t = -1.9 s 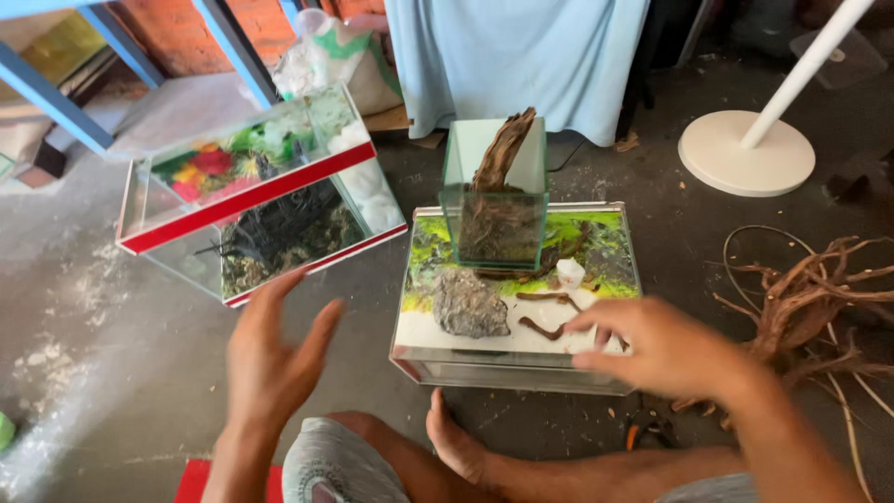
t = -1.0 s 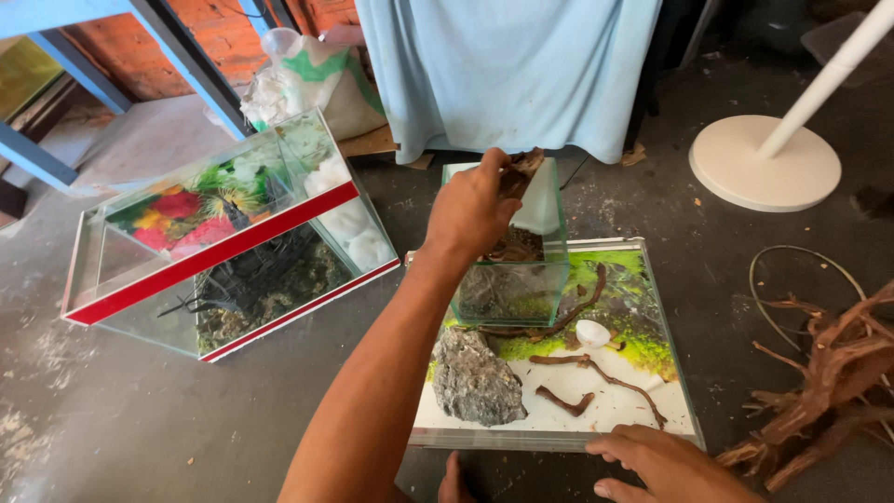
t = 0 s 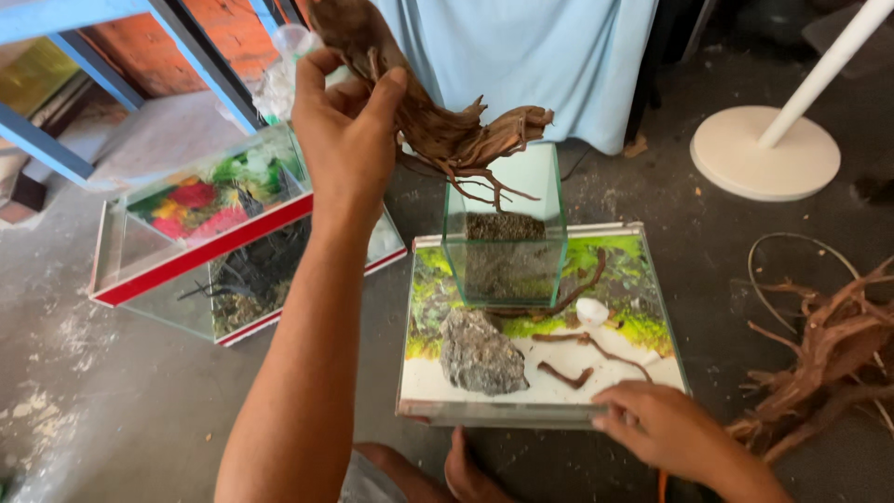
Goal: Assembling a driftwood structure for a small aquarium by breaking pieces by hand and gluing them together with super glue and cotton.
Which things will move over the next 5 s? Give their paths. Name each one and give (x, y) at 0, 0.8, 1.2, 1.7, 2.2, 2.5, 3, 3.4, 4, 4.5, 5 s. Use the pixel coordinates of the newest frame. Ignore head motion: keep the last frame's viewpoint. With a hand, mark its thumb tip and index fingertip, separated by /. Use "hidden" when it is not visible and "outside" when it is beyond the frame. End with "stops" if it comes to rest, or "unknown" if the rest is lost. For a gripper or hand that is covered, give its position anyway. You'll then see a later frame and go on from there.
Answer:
large driftwood piece with roots: (426, 119) (471, 297) (483, 294) (482, 284) (489, 286) (491, 289) (467, 292) (469, 294) (468, 292) (474, 291) (480, 296)
left hand: (394, 71)/(360, 65) (447, 254)/(414, 244) (464, 254)/(445, 236) (466, 272)/(441, 225) (475, 282)/(451, 230) (478, 281)/(453, 231) (442, 273)/(437, 231) (448, 270)/(452, 231) (454, 263)/(422, 228) (460, 266)/(423, 230) (467, 264)/(437, 240)
right hand: (599, 421)/(593, 409) (599, 377)/(586, 364) (575, 391)/(567, 354) (573, 377)/(566, 350) (561, 362)/(560, 361) (562, 359)/(564, 365) (538, 415)/(538, 359) (532, 419)/(532, 357) (515, 379)/(542, 365) (536, 365)/(547, 365) (549, 361)/(551, 343)

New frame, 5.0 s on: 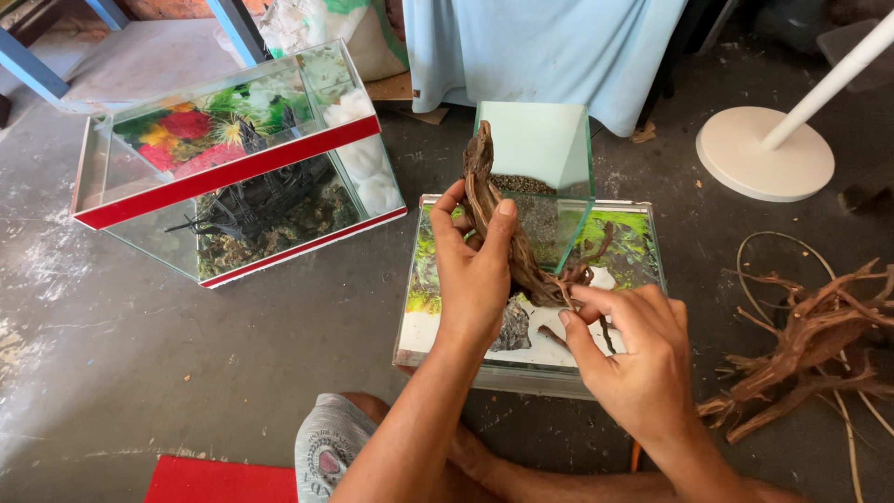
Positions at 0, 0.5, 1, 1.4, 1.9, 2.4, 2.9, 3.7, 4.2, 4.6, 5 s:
large driftwood piece with roots: (511, 240) (519, 241) (520, 249) (489, 262) (485, 258) (496, 259) (505, 262) (513, 262) (508, 261) (504, 260) (478, 263)
small wood splinter: hidden hidden hidden (620, 289) (609, 299) (522, 301) (514, 308) (513, 307) (508, 302) (510, 296) (604, 304)
left hand: (501, 206)/(466, 185) (511, 207)/(480, 180) (501, 224)/(489, 184) (465, 225)/(467, 189) (464, 213)/(466, 179) (481, 225)/(484, 188) (490, 233)/(493, 194) (496, 237)/(500, 198) (493, 237)/(497, 200) (489, 237)/(493, 199) (451, 225)/(449, 193)
right hand: (569, 313)/(574, 295) (576, 320)/(572, 297) (571, 328)/(559, 312) (617, 318)/(608, 306) (611, 316)/(617, 304) (538, 323)/(538, 318) (519, 324)/(523, 322) (516, 321)/(516, 304) (510, 318)/(512, 303) (517, 317)/(513, 297) (618, 324)/(610, 313)

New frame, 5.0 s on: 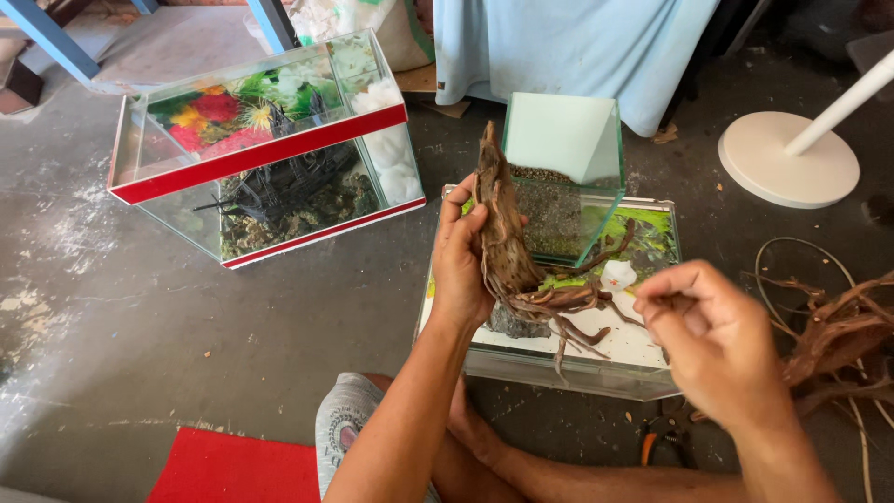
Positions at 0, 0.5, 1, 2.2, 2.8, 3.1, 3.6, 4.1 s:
large driftwood piece with roots: (506, 249) (503, 247) (521, 260) (530, 263) (545, 260) (540, 252) (538, 255) (552, 254)
small wood splinter: (631, 292) (590, 342) hidden hidden hidden hidden hidden hidden
left hand: (482, 210)/(480, 180) (476, 209)/(468, 182) (505, 222)/(505, 186) (511, 241)/(506, 227) (526, 237)/(524, 213) (541, 283)/(518, 232) (551, 323)/(522, 250) (548, 303)/(537, 244)
right hand: (645, 312)/(638, 301) (582, 352)/(578, 342) (669, 299)/(626, 280) (547, 280)/(548, 256) (550, 277)/(555, 258) (552, 278)/(554, 259) (548, 277)/(549, 260) (558, 274)/(564, 262)

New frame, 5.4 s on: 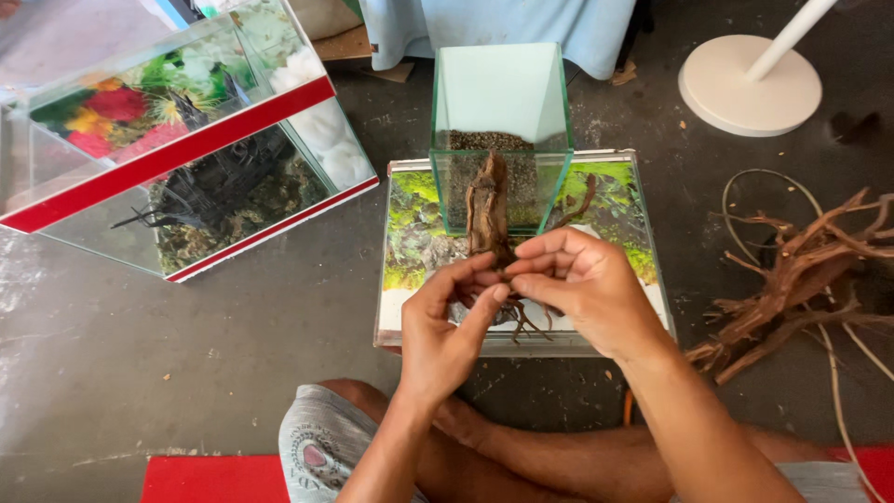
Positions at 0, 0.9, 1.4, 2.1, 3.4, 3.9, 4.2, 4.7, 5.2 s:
small wood splinter: hidden (497, 269) (485, 262) (483, 258) (474, 262) (483, 272) (483, 269) (476, 266) (470, 269)
left hand: (506, 291)/(493, 257) (442, 265)/(429, 243) (473, 273)/(461, 244) (481, 281)/(467, 238) (486, 285)/(465, 265) stops
right hand: (512, 289)/(518, 252) (508, 284)/(504, 269) (495, 276)/(491, 261) (487, 267)/(489, 252) (483, 263)/(495, 248) (484, 261)/(494, 246) (487, 261)/(492, 247) (485, 262)/(489, 251) (480, 268)/(485, 253)

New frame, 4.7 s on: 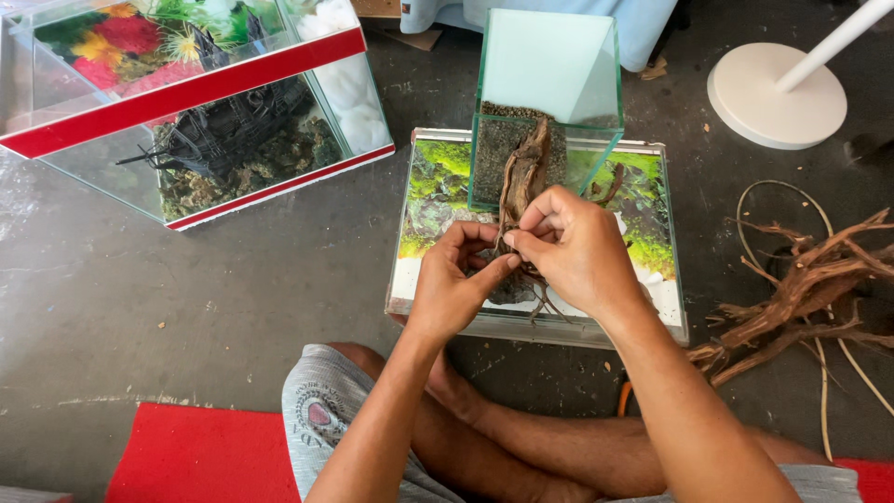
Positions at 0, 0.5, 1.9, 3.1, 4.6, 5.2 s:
large driftwood piece with roots: (522, 193) (522, 192) (521, 196) (520, 199) (518, 205) (518, 216)
small wood splinter: (508, 242) (503, 244) (503, 242) (511, 249) (524, 257) (651, 241)
left hand: (519, 262)/(497, 241) (514, 261)/(496, 241) (513, 260)/(495, 239) (510, 256)/(485, 249) (513, 249)/(494, 224) (505, 247)/(489, 230)
right hand: (519, 238)/(524, 227) (512, 244)/(520, 229) (517, 237)/(534, 234) (514, 272)/(523, 250) (526, 270)/(538, 244) (647, 253)/(646, 244)

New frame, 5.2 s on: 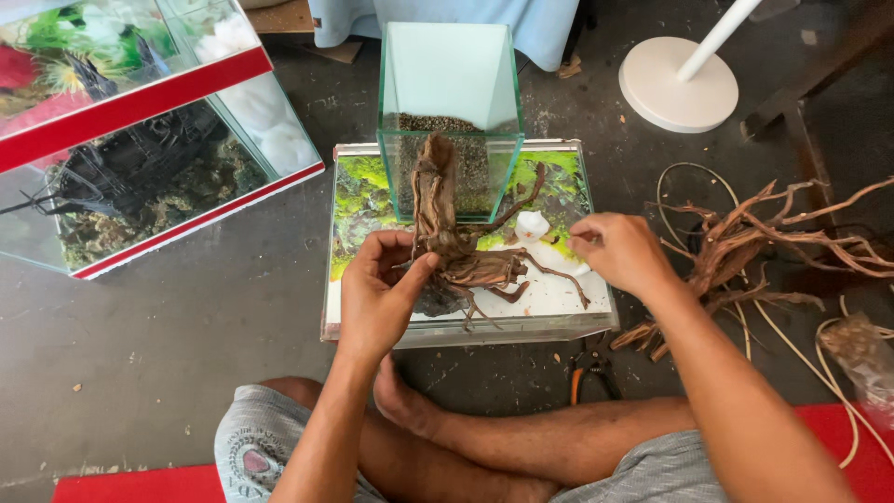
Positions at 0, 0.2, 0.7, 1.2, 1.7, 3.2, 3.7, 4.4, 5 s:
right hand: (571, 247)/(569, 238) (558, 234)/(551, 227) (568, 241)/(560, 242) (553, 266)/(558, 267) (574, 298)/(582, 299) (586, 278)/(578, 277) (548, 229)/(548, 228) (531, 266)/(522, 253) (498, 281)/(488, 276)

